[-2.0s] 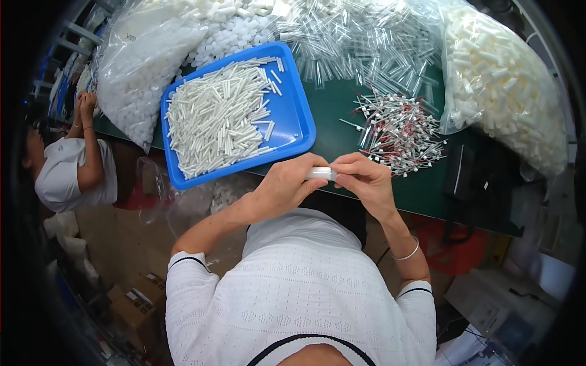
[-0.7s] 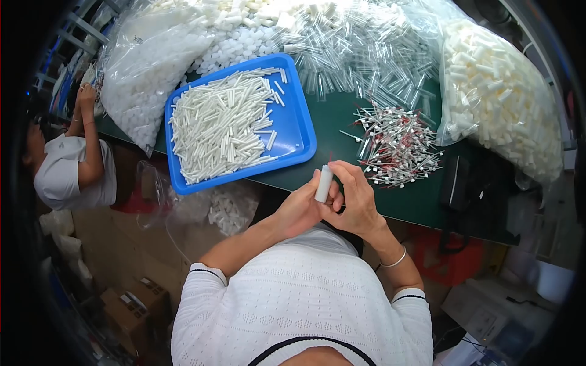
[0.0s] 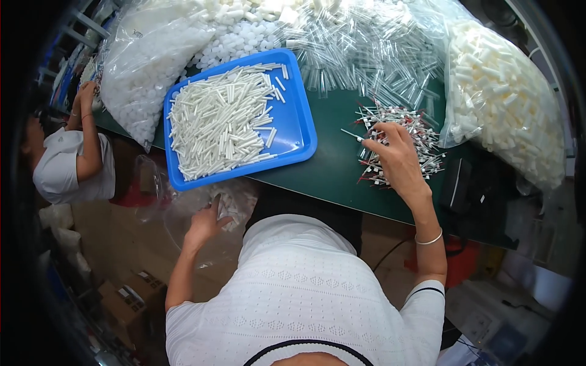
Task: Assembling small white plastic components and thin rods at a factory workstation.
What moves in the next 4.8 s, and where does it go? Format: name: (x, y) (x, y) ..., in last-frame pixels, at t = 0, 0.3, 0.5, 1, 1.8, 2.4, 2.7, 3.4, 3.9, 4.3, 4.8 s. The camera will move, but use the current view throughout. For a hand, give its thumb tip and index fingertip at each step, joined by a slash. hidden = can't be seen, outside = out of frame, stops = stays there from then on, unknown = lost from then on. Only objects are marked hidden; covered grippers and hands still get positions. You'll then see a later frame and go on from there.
thin metal rod with red wires: (354, 136) (354, 136) (357, 126) (352, 129) (362, 144) (327, 170) (326, 173) (324, 173) (320, 171) (328, 162) (340, 150)
round translucent white cap: hidden hidden hidden hidden hidden (303, 154) (302, 159) (304, 162) (315, 169) (315, 170) (352, 147)
left hand: (233, 218)/(228, 204) (300, 203)/(303, 201) (327, 146)/(333, 145) (349, 132)/(353, 135) (256, 44)/(253, 43) (291, 152)/(307, 142) (292, 156)/(306, 146) (295, 161)/(308, 150) (310, 174)/(313, 161) (294, 155)/(299, 144) (289, 99)/(288, 98)
right hand: (383, 152)/(369, 141) (358, 142)/(360, 135) (361, 128)/(363, 125) (370, 129)/(368, 111) (364, 150)/(352, 163) (331, 175)/(334, 179) (331, 178)/(336, 183) (328, 178)/(334, 183) (314, 176)/(313, 169) (318, 173)/(309, 169) (357, 150)/(349, 138)

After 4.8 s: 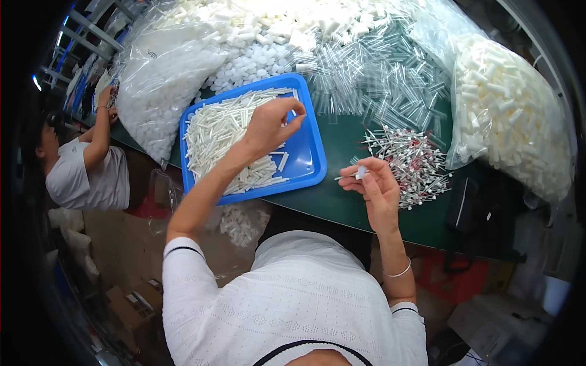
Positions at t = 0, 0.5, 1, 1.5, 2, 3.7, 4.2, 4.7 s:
thin metal rod with red wires: (348, 177) (342, 168) (327, 177) hidden hidden hidden hidden hidden
round translucent white cap: (361, 172) (355, 166) (360, 159) (364, 154) (342, 156) hidden hidden (352, 202)
thin white sleeve: hidden (323, 170) (322, 179) (347, 147) (323, 153) hidden hidden hidden
white cotton cylinder: hidden hidden hidden hidden (320, 161) (393, 180) (365, 193) (336, 201)
clear plastic tube: (360, 168) (360, 168) (360, 168) hidden hidden (365, 171) (339, 190) (332, 201)
left hand: (300, 123)/(299, 122) (320, 177)/(325, 168) (315, 184)/(314, 178) (274, 37)/(269, 36) (311, 163)/(317, 154) (353, 175)/(360, 168) (345, 197)/(355, 186) (329, 207)/(336, 200)
right hand: (365, 174)/(357, 163) (362, 168)/(354, 155) (331, 177)/(331, 177) (365, 162)/(364, 146) (356, 153)/(341, 145) (386, 190)/(391, 179) (365, 200)/(368, 187) (346, 211)/(349, 195)

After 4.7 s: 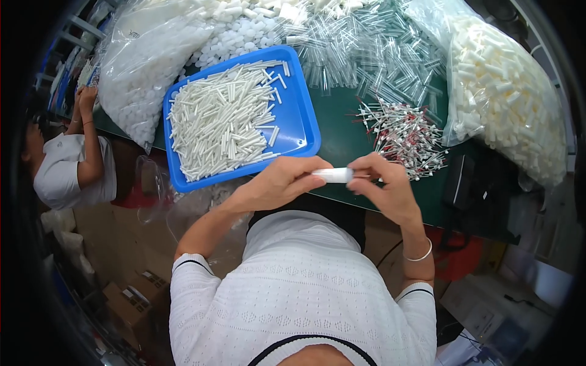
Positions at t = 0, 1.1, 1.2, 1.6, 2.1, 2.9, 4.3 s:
thin metal rod with red wires: hidden hidden hidden (342, 162) (328, 147) hidden hidden
round translucent white cap: (349, 175) (325, 176) (328, 178) (331, 168) (325, 156) hidden hidden
white cotton cylinder: (332, 175) (316, 177) (317, 179) (319, 182) (322, 174) hidden hidden
clear plastic tube: (328, 175) (315, 176) (317, 179) (320, 182) (324, 174) hidden hidden
left hand: (325, 180)/(332, 174) (321, 185)/(317, 176) (322, 186)/(316, 182) (318, 160)/(319, 198) (313, 153)/(328, 183) (237, 220)/(231, 208) (358, 123)/(357, 118)
right hand: (343, 185)/(346, 167) (330, 183)/(325, 166) (331, 185)/(326, 170) (331, 171)/(328, 173) (324, 194)/(337, 154) (387, 172)/(386, 152) (365, 125)/(367, 117)

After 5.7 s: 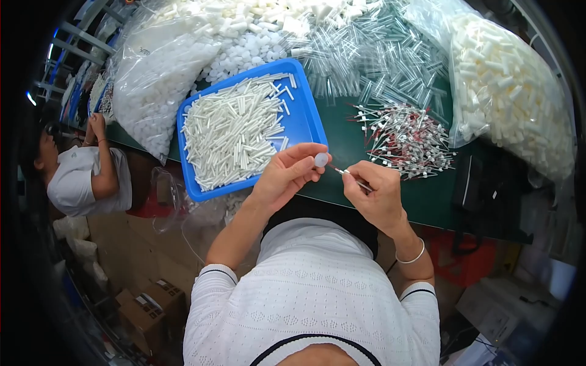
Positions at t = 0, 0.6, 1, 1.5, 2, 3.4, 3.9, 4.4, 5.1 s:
thin metal rod with red wires: (344, 172) (331, 172) (340, 159) (352, 142) (339, 159) hidden hidden hidden hidden
round translucent white cap: (321, 159) (325, 169) (337, 170) (369, 138) (347, 157) (361, 149) (361, 157) hidden hidden
thin white sleeve: hidden hidden hidden (330, 152) (334, 158) (345, 147) hidden hidden hidden
white cotton cylinder: hidden hidden hidden hidden hidden (341, 154) (343, 158) (407, 164) (414, 163)
left hand: (310, 160)/(323, 147) (323, 177)/(325, 164) (286, 116)/(290, 113) (325, 157)/(328, 146) (325, 161)/(329, 154) (335, 161)/(336, 146) (331, 163)/(337, 150) (421, 124)/(419, 124) (395, 150)/(404, 146)
right hand: (347, 175)/(352, 178) (327, 175)/(326, 171) (339, 173)/(329, 167) (374, 142)/(366, 127) (347, 161)/(349, 151) (369, 149)/(358, 140) (367, 159)/(359, 151) (404, 175)/(414, 165) (415, 173)/(421, 158)

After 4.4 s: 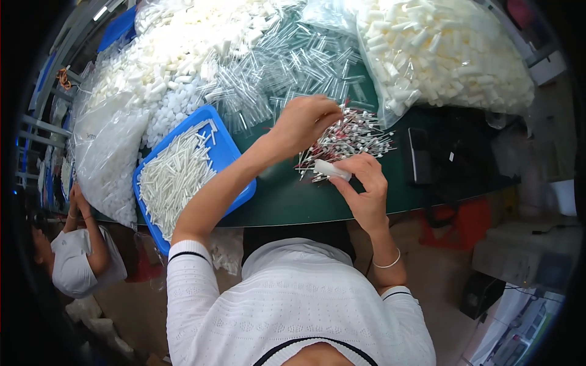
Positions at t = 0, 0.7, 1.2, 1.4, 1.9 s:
round translucent white cap: hidden hidden hidden (294, 192) (275, 208)
white cotton cylinder: (331, 169) (332, 167) (285, 196) (278, 197) (269, 209)
clear plastic tube: hidden (309, 164) (273, 199) (276, 198) (269, 209)
left hand: (337, 123)/(336, 123) (308, 162)/(321, 154) (280, 207)/(284, 188) (271, 208)/(276, 195) (268, 210)/(263, 213)
right hand: (333, 179)/(337, 168) (338, 177)/(337, 160) (296, 201)/(290, 187) (291, 204)/(286, 184) (280, 212)/(275, 205)

